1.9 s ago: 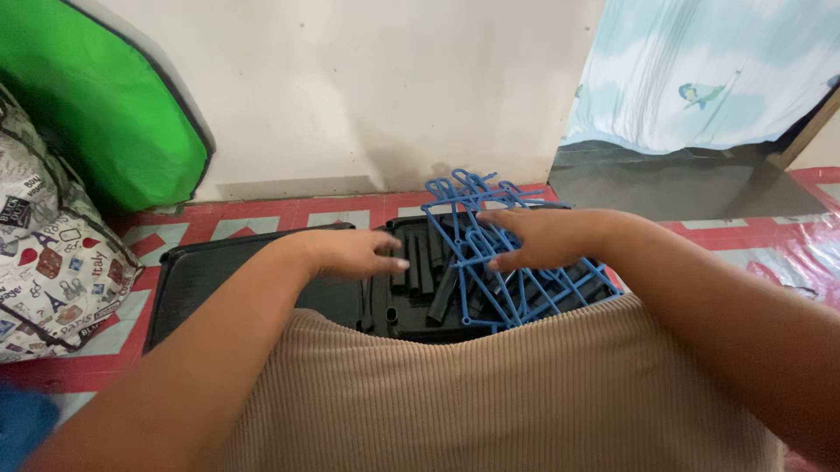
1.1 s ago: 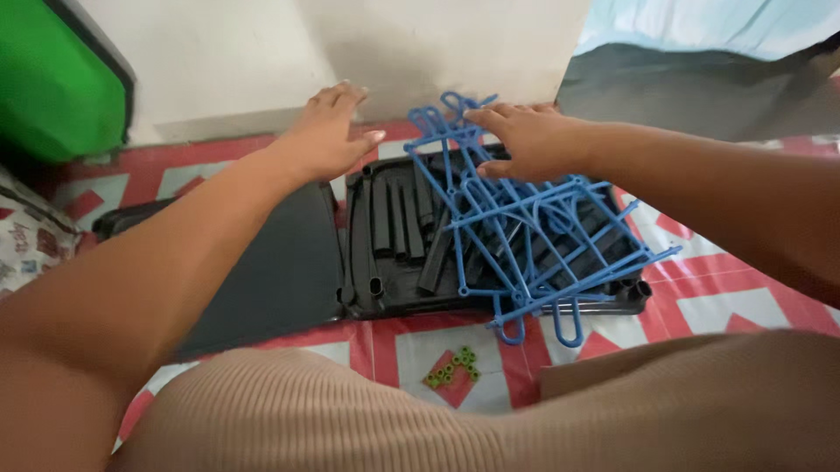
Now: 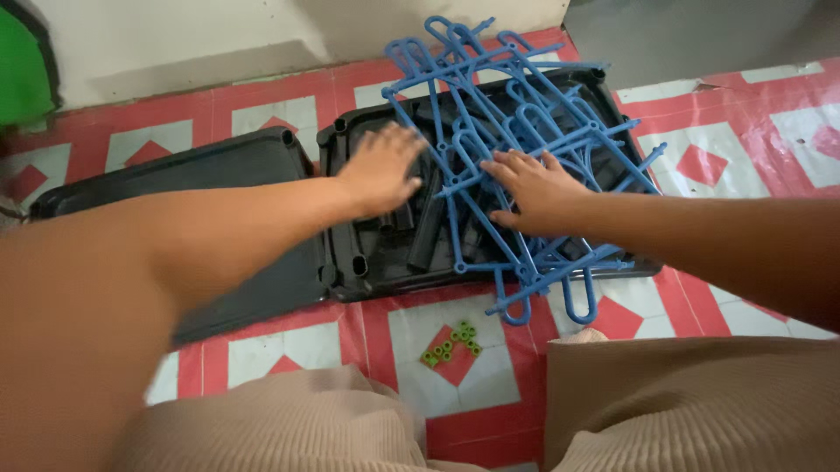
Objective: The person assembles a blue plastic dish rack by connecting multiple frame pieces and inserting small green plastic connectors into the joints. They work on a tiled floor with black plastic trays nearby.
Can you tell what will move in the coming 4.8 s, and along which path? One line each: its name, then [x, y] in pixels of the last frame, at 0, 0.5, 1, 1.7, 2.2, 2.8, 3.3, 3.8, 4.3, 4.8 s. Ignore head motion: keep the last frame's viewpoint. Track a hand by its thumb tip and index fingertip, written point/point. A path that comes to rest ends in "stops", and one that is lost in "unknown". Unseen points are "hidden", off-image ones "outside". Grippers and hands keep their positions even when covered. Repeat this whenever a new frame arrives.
black plastic tray: [479, 181] [479, 181] [479, 181] [488, 178] [474, 161] [474, 163] [484, 167] [483, 174] [486, 178] [476, 177]
left hand: [419, 185]/[423, 138] [450, 200]/[443, 202] [436, 288]/[433, 275] [415, 295]/[471, 277] [399, 265]/[446, 249] [326, 188]/[316, 181] [339, 215]/[332, 225] [339, 224]/[338, 242] [337, 224]/[339, 242] [337, 242]/[343, 255]
right hand: [493, 219]/[483, 162] [510, 221]/[502, 171] [506, 235]/[494, 176] [502, 232]/[481, 179] [484, 213]/[470, 156] [609, 163]/[633, 141] [616, 185]/[635, 156] [683, 203]/[691, 224] [666, 205]/[654, 225] [645, 199]/[635, 213]

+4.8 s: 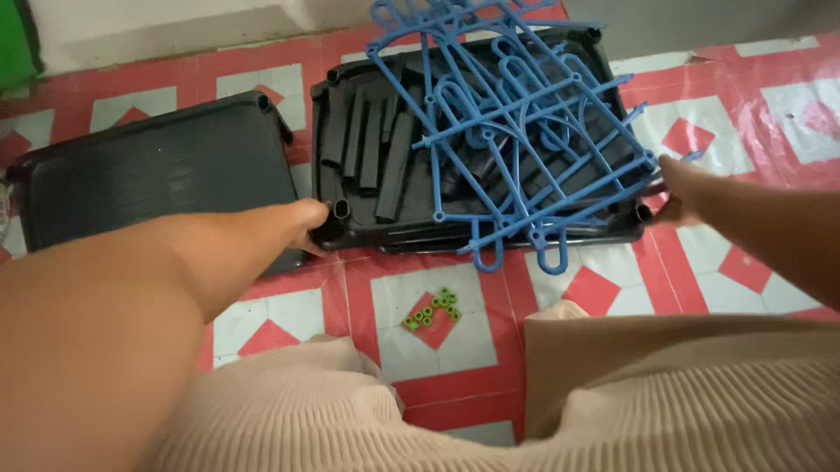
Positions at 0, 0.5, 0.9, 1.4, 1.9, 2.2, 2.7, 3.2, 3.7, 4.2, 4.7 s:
blue plastic rack frame: [518, 118] [518, 118] [518, 118] [524, 115] [510, 79] [422, 92] [342, 118] [272, 158] [289, 196] [283, 178] [285, 193]
left hand: [332, 211]/[338, 224] [334, 216]/[332, 225] [330, 209]/[328, 217] [336, 166]/[333, 146] [371, 39]/[382, 63] outside outside outside/[288, 10] [280, 30]/[313, 61] [325, 63]/[334, 88] [332, 80]/[347, 62]
right hand: [650, 168]/[639, 183] [666, 151]/[676, 152] [541, 145]/[557, 142] [537, 139]/[550, 119] [506, 83]/[517, 52] [434, 105]/[438, 69] [401, 151]/[389, 104] [418, 172]/[407, 170] [422, 293]/[417, 292] [425, 283]/[415, 283] [432, 237]/[433, 238]

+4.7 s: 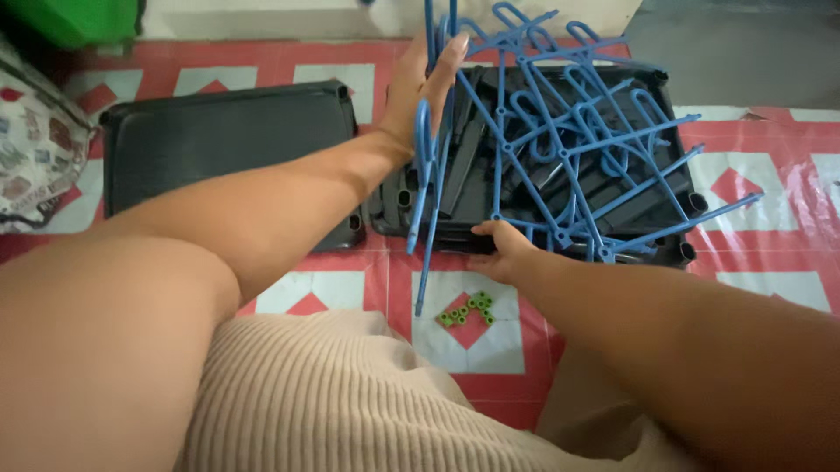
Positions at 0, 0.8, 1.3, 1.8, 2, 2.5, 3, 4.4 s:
black plastic tray: [532, 151] [536, 148] [532, 144] [537, 135] [534, 128] [529, 144] stops
blue plastic rack frame: [438, 111] [431, 99] [425, 90] [428, 93] [427, 94] [433, 92] [449, 88] [415, 89]
small green plastic connector: hidden hidden hidden [656, 276] [656, 276] [656, 276] [661, 264] [479, 296]
left hand: [458, 45]/[462, 37] [457, 48]/[453, 59] [450, 38]/[449, 54] [454, 44]/[451, 55] [453, 47]/[450, 59] [460, 46]/[457, 55] [480, 43]/[472, 46] [441, 50]/[436, 62]
right hand: [476, 228]/[473, 231] [479, 205]/[469, 216] [476, 208]/[481, 220] [481, 201]/[489, 207] [487, 192]/[493, 201] [491, 243]/[515, 238] [621, 266]/[630, 260] [470, 269]/[465, 271]

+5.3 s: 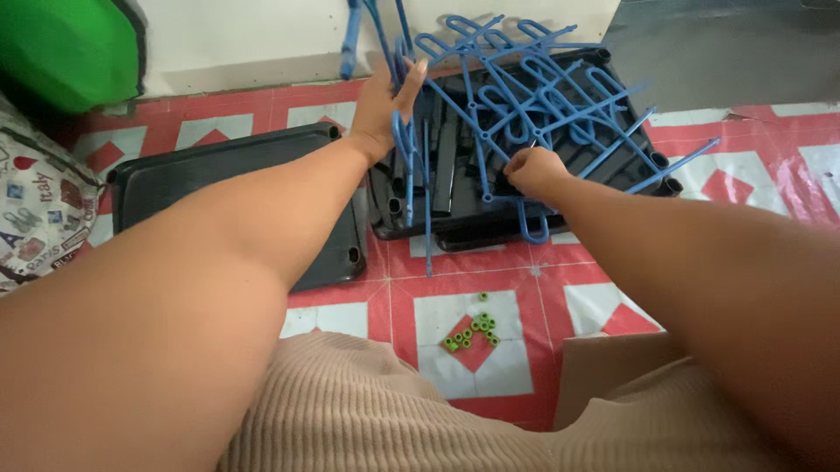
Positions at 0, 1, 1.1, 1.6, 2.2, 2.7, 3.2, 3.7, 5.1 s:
blue plastic rack frame: [399, 92] [376, 92] [372, 90] [355, 84] [361, 83] [358, 84] [347, 79] [358, 101] [334, 112]
blue plastic rack frame: [541, 128] [541, 128] [541, 128] [543, 123] [527, 122] [498, 169] [493, 168] [490, 164] [498, 162]
blue plastic rack frame: [591, 118] [591, 118] [591, 118] [609, 125] [646, 131] [658, 128] stops
left hand: [423, 68]/[417, 82] [408, 115]/[400, 89] [399, 118]/[391, 87] [374, 101]/[375, 62] [382, 94]/[382, 65] [381, 86]/[379, 74] [364, 57]/[364, 60] [381, 96]/[378, 94] [361, 119]/[361, 110]
right hand: [511, 178]/[509, 173] [525, 168]/[537, 177] [526, 167]/[539, 177] [556, 146]/[562, 170] [568, 168]/[565, 184] [552, 145]/[554, 151] [504, 190]/[511, 172] [499, 212]/[496, 194] [505, 168]/[509, 178]

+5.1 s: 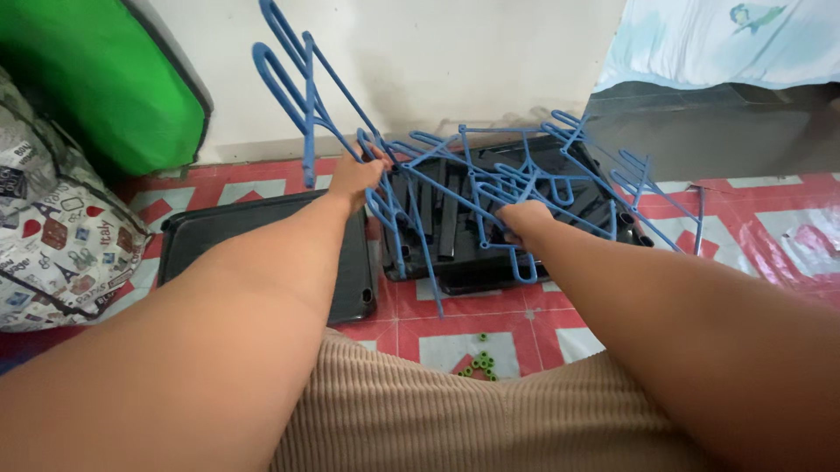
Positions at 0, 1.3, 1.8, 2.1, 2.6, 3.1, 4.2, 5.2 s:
blue plastic rack frame: [360, 157] [391, 134] [386, 132] [380, 132] [380, 125] [367, 123] [373, 133] [367, 158]
blue plastic rack frame: [492, 203] [522, 138] [525, 139] [525, 137] [517, 134] [501, 119] [506, 117] [506, 128]
left hand: [380, 164]/[381, 157] [402, 129]/[399, 126] [397, 131]/[393, 127] [400, 135]/[393, 128] [407, 127]/[398, 123] [389, 133]/[392, 116] [403, 163]/[408, 138] [392, 185]/[404, 157]
right hand: [498, 209]/[502, 218] [523, 139]/[510, 148] [522, 142]/[511, 153] [524, 147]/[513, 154] [522, 144]/[511, 149] [550, 136]/[530, 152] [564, 155]/[544, 175] [570, 159]/[552, 178]

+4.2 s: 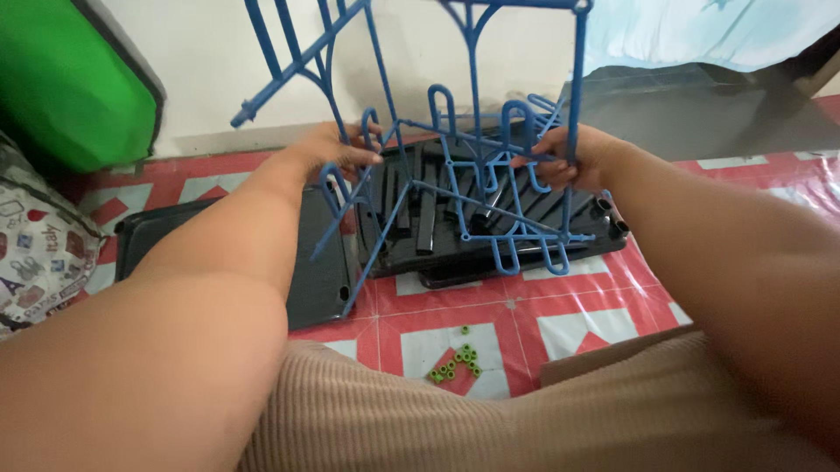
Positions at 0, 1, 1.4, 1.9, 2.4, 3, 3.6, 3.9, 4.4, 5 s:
blue plastic rack frame: [344, 131] [340, 157] [330, 149] [330, 150] [331, 151] [330, 151] [337, 151] [338, 150] [346, 153] [350, 156]
left hand: [376, 161]/[381, 135] [366, 184]/[377, 155] [360, 176]/[375, 150] [358, 177]/[373, 148] [357, 181]/[378, 151] [352, 174]/[374, 147] [363, 174]/[382, 146] [363, 176]/[382, 145] [368, 181]/[387, 151] [374, 183]/[386, 161]
right hand: [535, 148]/[518, 168] [542, 151]/[525, 171] [552, 139]/[534, 159] [552, 138]/[536, 156] [551, 139]/[535, 160] [550, 138]/[534, 158] [545, 141]/[531, 161] [545, 141]/[530, 160] [559, 140]/[542, 159] [600, 68]/[594, 73]

